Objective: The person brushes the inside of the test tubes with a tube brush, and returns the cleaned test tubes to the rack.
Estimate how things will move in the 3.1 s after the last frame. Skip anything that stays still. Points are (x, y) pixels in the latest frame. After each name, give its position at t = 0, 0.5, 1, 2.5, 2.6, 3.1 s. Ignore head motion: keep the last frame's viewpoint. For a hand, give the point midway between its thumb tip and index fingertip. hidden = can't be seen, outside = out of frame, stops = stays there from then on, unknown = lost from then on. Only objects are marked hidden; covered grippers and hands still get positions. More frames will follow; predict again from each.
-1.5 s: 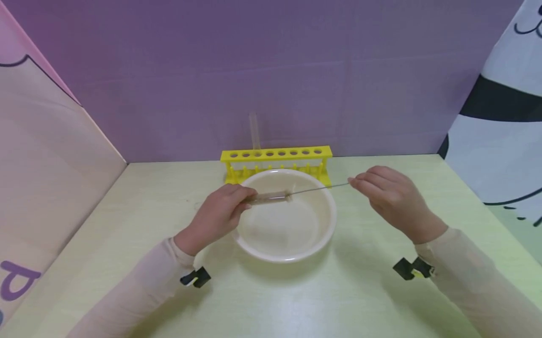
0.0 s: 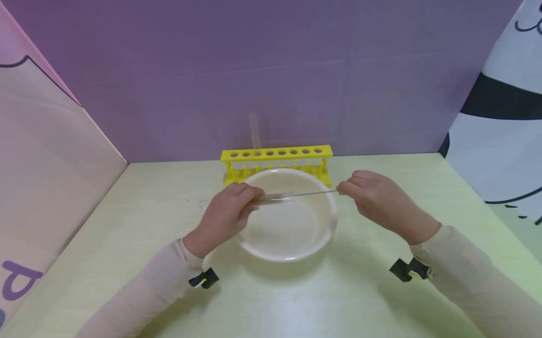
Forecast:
clear glass test tube: (247, 200) (250, 202) (253, 202) (259, 203) (259, 203) hidden
wire-handled tube brush: (282, 196) (277, 199) (275, 200) (268, 204) (268, 204) hidden
left hand: (263, 201) (266, 203) (270, 203) (277, 203) (277, 202) unknown
right hand: (348, 192) (342, 197) (338, 201) (321, 208) (320, 207) unknown

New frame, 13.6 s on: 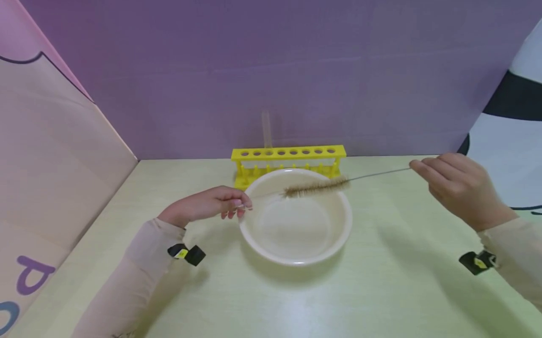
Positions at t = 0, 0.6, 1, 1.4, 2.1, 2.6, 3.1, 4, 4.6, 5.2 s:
wire-handled tube brush: (351, 179) (349, 182) (348, 186) (345, 188) (336, 186) (332, 192) (328, 195) (320, 199) (321, 195) (320, 187)
left hand: (249, 207) (251, 209) (252, 209) (252, 211) (253, 201) (255, 201) (255, 201) (253, 202) (257, 201) (260, 196)
right hand: (422, 166) (420, 170) (419, 173) (413, 174) (405, 179) (402, 190) (397, 195) (384, 204) (383, 202) (381, 195)

